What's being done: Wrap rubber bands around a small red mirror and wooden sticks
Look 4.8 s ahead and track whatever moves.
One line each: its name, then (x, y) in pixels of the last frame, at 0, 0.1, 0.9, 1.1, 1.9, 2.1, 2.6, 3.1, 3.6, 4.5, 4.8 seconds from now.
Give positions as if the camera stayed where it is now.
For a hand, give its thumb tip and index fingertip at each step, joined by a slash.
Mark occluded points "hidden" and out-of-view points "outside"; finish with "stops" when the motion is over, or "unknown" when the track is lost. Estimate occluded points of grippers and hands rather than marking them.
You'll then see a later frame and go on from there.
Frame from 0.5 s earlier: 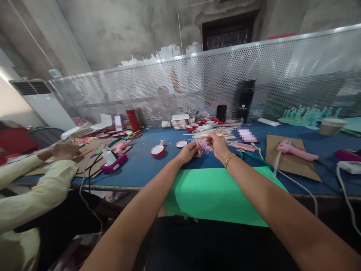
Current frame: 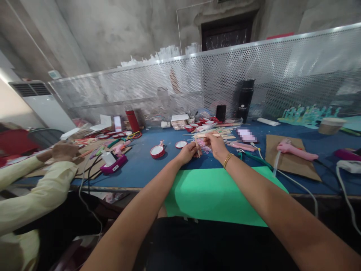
wooden stick: (198, 148) (198, 148) (197, 149) (197, 150) (198, 150) (197, 149) (197, 150) (196, 148) (192, 142) (181, 139) (180, 139)
wooden stick: (208, 135) (209, 135) (208, 136) (208, 136) (208, 136) (211, 134) (219, 122) hidden hidden (204, 144) (202, 145)
left hand: (202, 147)/(200, 150) (202, 147)/(200, 150) (202, 147)/(200, 150) (202, 147)/(200, 150) (202, 147)/(200, 150) (202, 147)/(200, 150) (201, 146)/(200, 150) (200, 144)/(200, 148) (196, 144)/(197, 145) (189, 136)/(190, 140) (188, 136)/(189, 139)
right hand: (206, 134)/(209, 136) (206, 133)/(210, 135) (206, 134)/(208, 136) (206, 134)/(209, 135) (206, 133)/(209, 135) (208, 131)/(210, 133) (214, 120)/(216, 119) (222, 138)/(223, 136) (221, 138)/(220, 135) (202, 144)/(196, 141) (200, 146)/(195, 144)

